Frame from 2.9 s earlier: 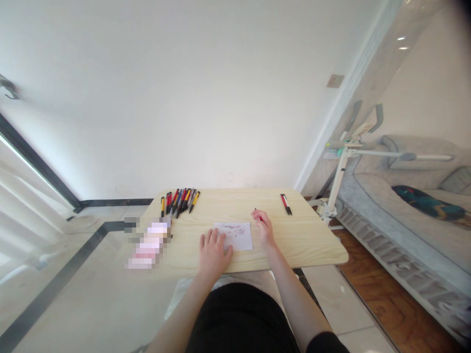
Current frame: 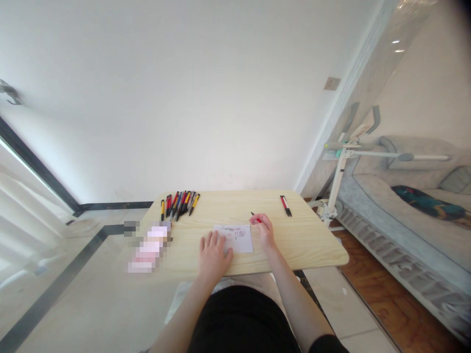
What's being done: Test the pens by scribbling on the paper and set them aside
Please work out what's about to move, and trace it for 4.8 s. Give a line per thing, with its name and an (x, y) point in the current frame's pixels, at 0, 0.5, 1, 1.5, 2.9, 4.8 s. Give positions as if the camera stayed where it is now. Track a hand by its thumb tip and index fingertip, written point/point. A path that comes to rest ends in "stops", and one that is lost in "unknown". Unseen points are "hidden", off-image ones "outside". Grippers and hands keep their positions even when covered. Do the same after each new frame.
red pen with black grip: (257, 219) (257, 218) (258, 219) (259, 222) (263, 220) (264, 204)
right hand: (257, 224)/(254, 220) (257, 222)/(254, 220) (257, 218)/(255, 218) (255, 218)/(254, 218) (262, 217)/(259, 214) (264, 213)/(262, 206)

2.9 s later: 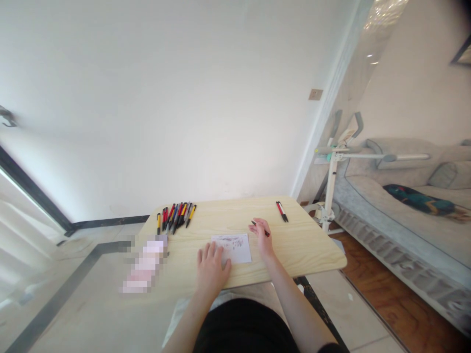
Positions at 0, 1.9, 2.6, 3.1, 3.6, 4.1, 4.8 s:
red pen with black grip: (260, 227) (260, 211) (272, 216) (275, 219) (277, 219) (276, 216) (278, 212)
right hand: (259, 225)/(256, 222) (261, 220)/(258, 213) (278, 223)/(277, 222) (276, 226)/(278, 222) (281, 229)/(284, 230) (281, 226)/(283, 227) (280, 220)/(284, 222)

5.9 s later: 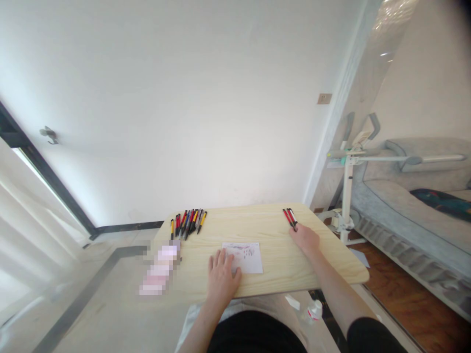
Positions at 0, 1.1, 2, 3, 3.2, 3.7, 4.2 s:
clear pen with gray grip: (199, 219) (199, 219) (201, 216) (203, 220) (204, 221) (231, 227) (249, 234)
left hand: (236, 269)/(235, 258) (202, 217)/(199, 219) (199, 220)/(197, 221) (202, 222)/(199, 224) (207, 218)/(202, 227) (227, 234)/(229, 243) (237, 246)/(237, 256)
right hand: (292, 228)/(296, 234) (292, 228)/(296, 235) (292, 229)/(296, 235) (293, 229)/(296, 234) (292, 228)/(296, 234) (273, 233)/(272, 238) (247, 241)/(243, 245)

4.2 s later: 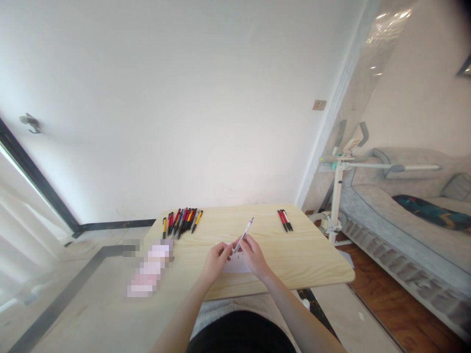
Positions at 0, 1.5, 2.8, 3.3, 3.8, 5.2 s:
clear pen with gray grip: (244, 234) (219, 261) stops
left hand: (231, 246)/(231, 256) (221, 253)/(222, 271) (223, 254)/(220, 277) stops
right hand: (241, 241)/(237, 245) (238, 254)/(237, 266) (237, 260)/(237, 275) stops

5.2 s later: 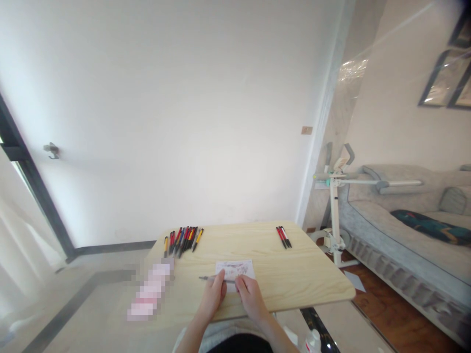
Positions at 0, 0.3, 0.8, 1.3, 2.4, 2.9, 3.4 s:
right hand: (237, 278)/(239, 293) (235, 280)/(236, 293) (231, 282)/(234, 294) (242, 267)/(241, 287) (239, 264)/(243, 285) (237, 264)/(236, 285) (232, 264)/(232, 284)

